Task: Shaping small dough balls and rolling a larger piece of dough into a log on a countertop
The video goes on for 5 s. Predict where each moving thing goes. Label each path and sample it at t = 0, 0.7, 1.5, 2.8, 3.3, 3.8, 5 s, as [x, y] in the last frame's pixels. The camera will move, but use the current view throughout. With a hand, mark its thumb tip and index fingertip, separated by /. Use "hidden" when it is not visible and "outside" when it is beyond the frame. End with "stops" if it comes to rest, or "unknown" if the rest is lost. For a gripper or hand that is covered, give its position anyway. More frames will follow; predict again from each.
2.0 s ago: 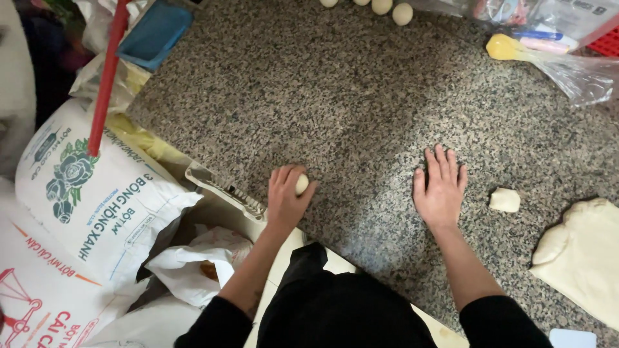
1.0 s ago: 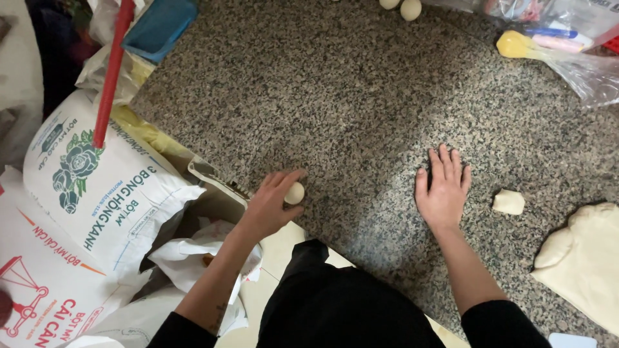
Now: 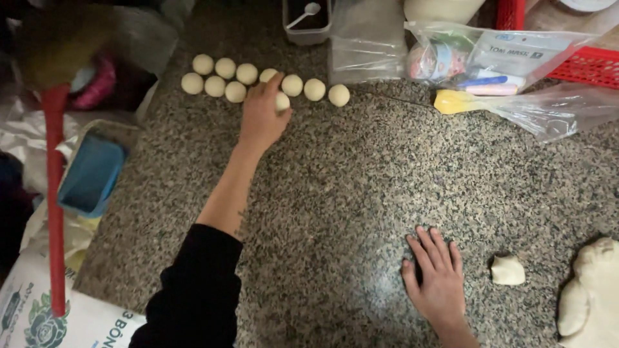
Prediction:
small round dough ball: [280, 102] [284, 102] [283, 114] stops
small piece of dough: [508, 270] [508, 270] hidden hidden hidden hidden [281, 249]
left hand: [289, 108]/[283, 76] [293, 110]/[285, 73] [296, 278]/[287, 253] [351, 287]/[339, 283] [330, 270]/[318, 277] [327, 275]/[316, 280] [293, 239]/[288, 254]
right hand: [405, 264]/[408, 237] [405, 262]/[407, 235] [480, 266]/[487, 233] [387, 255]/[387, 228] stops

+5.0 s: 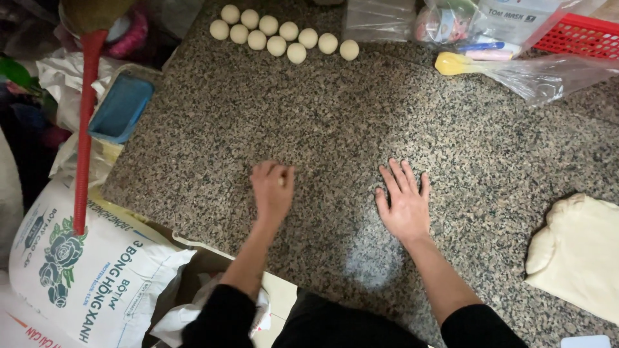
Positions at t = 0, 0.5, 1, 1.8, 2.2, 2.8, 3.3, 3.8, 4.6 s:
small piece of dough: [280, 181] [277, 180] [276, 181] [287, 218] [286, 215] [285, 211] [284, 208] [279, 206] hidden
left hand: [292, 170]/[287, 183] [288, 167]/[283, 181] [286, 171]/[282, 185] [305, 210]/[294, 214] [309, 200]/[298, 212] [302, 199]/[292, 205] [296, 195]/[288, 205] [292, 194]/[284, 202] [305, 190]/[295, 200]

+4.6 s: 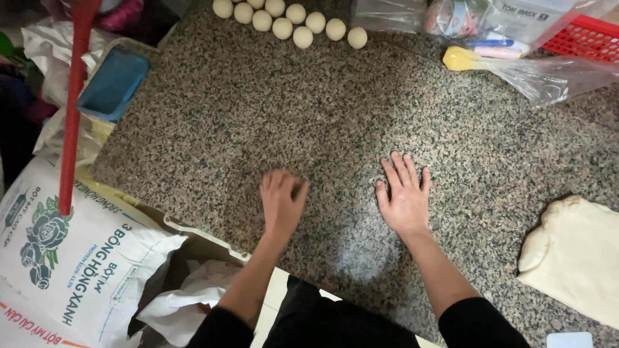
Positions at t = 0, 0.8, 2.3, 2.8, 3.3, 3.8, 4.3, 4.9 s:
small piece of dough: hidden [274, 176] hidden hidden [276, 232] [270, 238] [271, 238] [318, 72]
left hand: [305, 179]/[294, 189] [288, 166]/[280, 177] [301, 195]/[292, 203] [305, 217]/[293, 214] [294, 236]/[279, 218] [287, 254]/[273, 210] [280, 245]/[273, 214] [325, 82]/[325, 48]

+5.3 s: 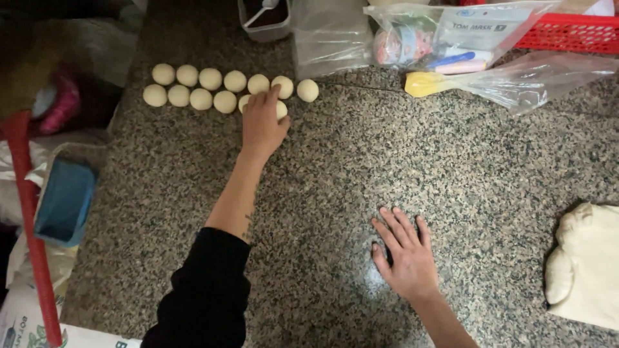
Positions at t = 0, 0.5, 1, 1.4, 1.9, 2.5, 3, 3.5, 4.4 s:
white plastic dough scraper: outside outside outside outside outside outside outside outside [469, 278]
left hand: [286, 114]/[278, 86] [288, 114]/[275, 81] [321, 277]/[314, 247] [348, 300]/[330, 276] outside outside outside outside [402, 129]/[391, 124]
right hand: [372, 247]/[371, 220] [371, 245]/[369, 219] [381, 253]/[381, 225] outside/[480, 334] outside outside outside outside outside

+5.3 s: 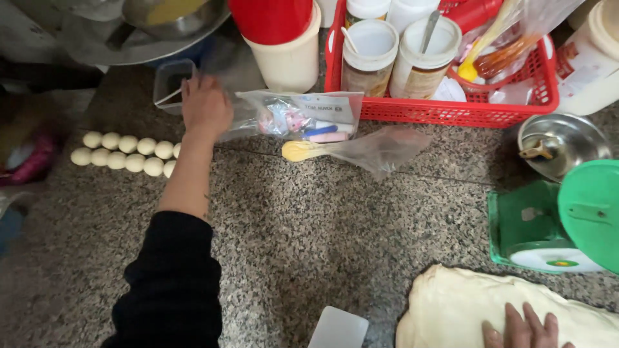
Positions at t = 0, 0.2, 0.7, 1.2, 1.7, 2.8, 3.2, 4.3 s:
clear plastic sheet: [232, 97] [232, 97] [224, 95] [215, 72] [401, 267] outside outside outside
left hand: [227, 98]/[221, 90] [230, 117]/[224, 118] [240, 124]/[234, 108] [202, 85]/[200, 74] [338, 252]/[346, 194] outside/[438, 341] outside outside

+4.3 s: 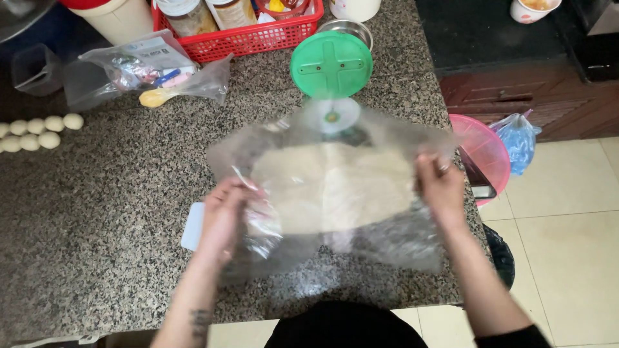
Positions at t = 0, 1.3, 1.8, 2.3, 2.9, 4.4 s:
clear plastic sheet: [334, 189] [328, 176] [325, 178] [327, 177] [322, 161] [323, 160]
left hand: [253, 193]/[260, 189] [300, 161]/[297, 147] [231, 210]/[214, 201] [251, 232]/[261, 245] [282, 195]/[276, 178] [215, 230]/[185, 223]
right hand: [417, 159]/[412, 164] [341, 152]/[343, 140] [431, 176]/[442, 174] [416, 212]/[408, 226] [382, 180]/[386, 161] [390, 207]/[416, 190]

